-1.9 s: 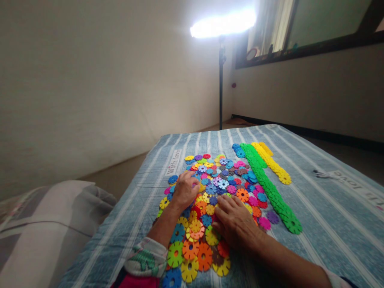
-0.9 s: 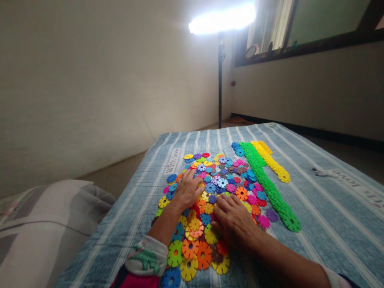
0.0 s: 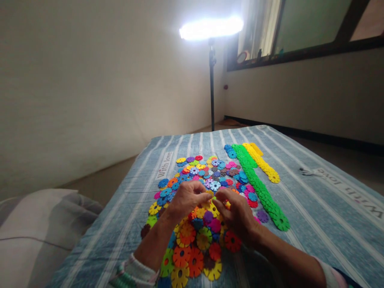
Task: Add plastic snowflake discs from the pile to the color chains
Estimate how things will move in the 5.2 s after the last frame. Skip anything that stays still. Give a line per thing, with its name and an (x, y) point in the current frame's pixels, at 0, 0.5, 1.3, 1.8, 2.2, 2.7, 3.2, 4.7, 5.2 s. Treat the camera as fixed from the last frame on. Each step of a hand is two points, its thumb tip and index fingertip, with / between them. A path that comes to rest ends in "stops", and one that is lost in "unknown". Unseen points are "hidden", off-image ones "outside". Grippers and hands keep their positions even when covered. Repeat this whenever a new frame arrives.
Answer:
yellow snowflake disc: (211, 194) (213, 196) (217, 193) (219, 191) (236, 171) (269, 153) (262, 152) (260, 152) (260, 155)
left hand: (211, 196)/(208, 199) (218, 202)/(215, 201) (217, 198)/(216, 194) (220, 197)/(218, 193) (197, 182)/(197, 183) (170, 178)/(169, 180) (165, 179)/(164, 182) stops
right hand: (216, 201)/(215, 203) (215, 197)/(215, 204) (216, 195)/(216, 201) (221, 195)/(220, 204) (236, 176)/(236, 183) (268, 156)/(267, 158) (259, 153)/(260, 153) (259, 157)/(261, 157) (261, 154)/(262, 156)

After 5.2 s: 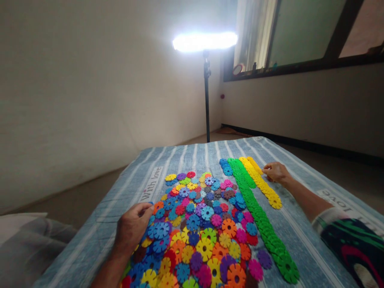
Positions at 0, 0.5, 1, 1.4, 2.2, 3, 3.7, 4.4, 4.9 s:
left hand: (153, 207)/(153, 209) (156, 209)/(157, 209) (163, 212)/(165, 209) (171, 216)/(175, 212) (174, 219)/(179, 211) (164, 281)/(161, 244) (191, 240)/(193, 219) (197, 224)/(198, 207) (205, 216)/(208, 205)
right hand: (261, 171)/(262, 173) (235, 219)/(234, 223) outside/(200, 278) outside/(200, 280) outside/(199, 277) outside/(198, 278) outside/(201, 279) stops

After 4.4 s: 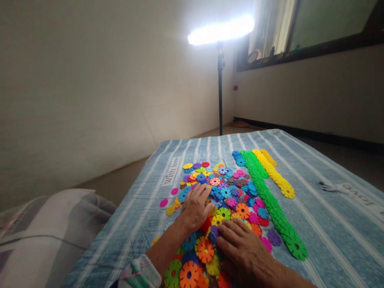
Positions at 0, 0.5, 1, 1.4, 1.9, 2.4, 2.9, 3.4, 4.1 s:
left hand: (211, 204)/(211, 191) (218, 198)/(221, 189) (216, 200)/(222, 193) (218, 203)/(223, 197) (210, 196)/(210, 190) (201, 189)/(207, 190) (193, 190)/(195, 191) (197, 186)/(199, 185) (192, 184)/(192, 187)

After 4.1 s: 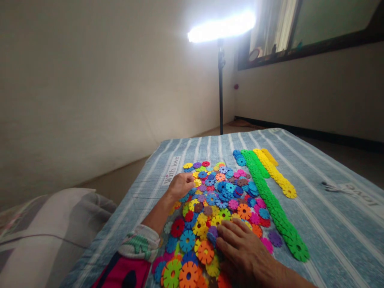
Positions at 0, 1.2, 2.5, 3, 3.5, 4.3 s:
yellow snowflake disc: (197, 182) (199, 191) (223, 211) (230, 217) (233, 213) (280, 163)
left hand: (192, 184)/(192, 187) (194, 195)/(198, 194) (224, 215)/(219, 215) (232, 221)/(226, 222) (228, 216)/(228, 223) (187, 184)/(186, 187)
right hand: (217, 265)/(215, 245) (217, 265)/(214, 246) (233, 228)/(228, 219) (236, 218)/(234, 229) (237, 214)/(239, 227) (279, 163)/(279, 168)

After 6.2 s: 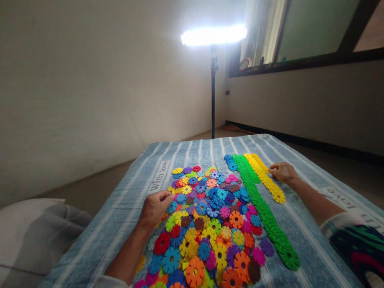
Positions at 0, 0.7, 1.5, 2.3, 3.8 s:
yellow snowflake disc: hidden hidden hidden (196, 230) (211, 213)
left hand: (175, 197)/(174, 201) (181, 199)/(180, 203) (182, 200)/(183, 204) (182, 200)/(183, 204) (211, 217)/(212, 218)
right hand: (269, 171)/(268, 172) (219, 258)/(218, 256) (193, 252)/(190, 238) (196, 250)/(195, 249) (216, 214)/(212, 223)

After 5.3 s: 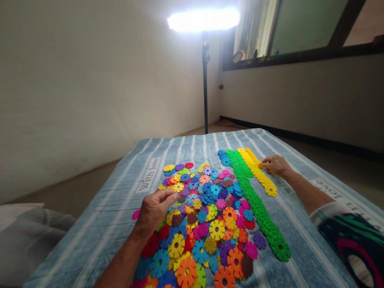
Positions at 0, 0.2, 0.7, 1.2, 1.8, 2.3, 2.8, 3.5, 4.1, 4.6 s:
left hand: (177, 196)/(180, 198) (178, 196)/(180, 198) (179, 197)/(181, 200) (178, 198)/(180, 201) (171, 196)/(174, 199) (163, 197)/(166, 197) (165, 197)/(169, 197) (168, 199)/(172, 198) (178, 204)/(181, 206) (187, 209)/(189, 214)
right hand: (263, 165)/(261, 167) (263, 165)/(260, 166) (260, 168)/(263, 171) (261, 167)/(263, 171) (252, 186)/(251, 186) (213, 229)/(208, 228) (210, 240)/(207, 241) (197, 257)/(193, 260) (195, 262)/(193, 270) (193, 270)/(195, 279)

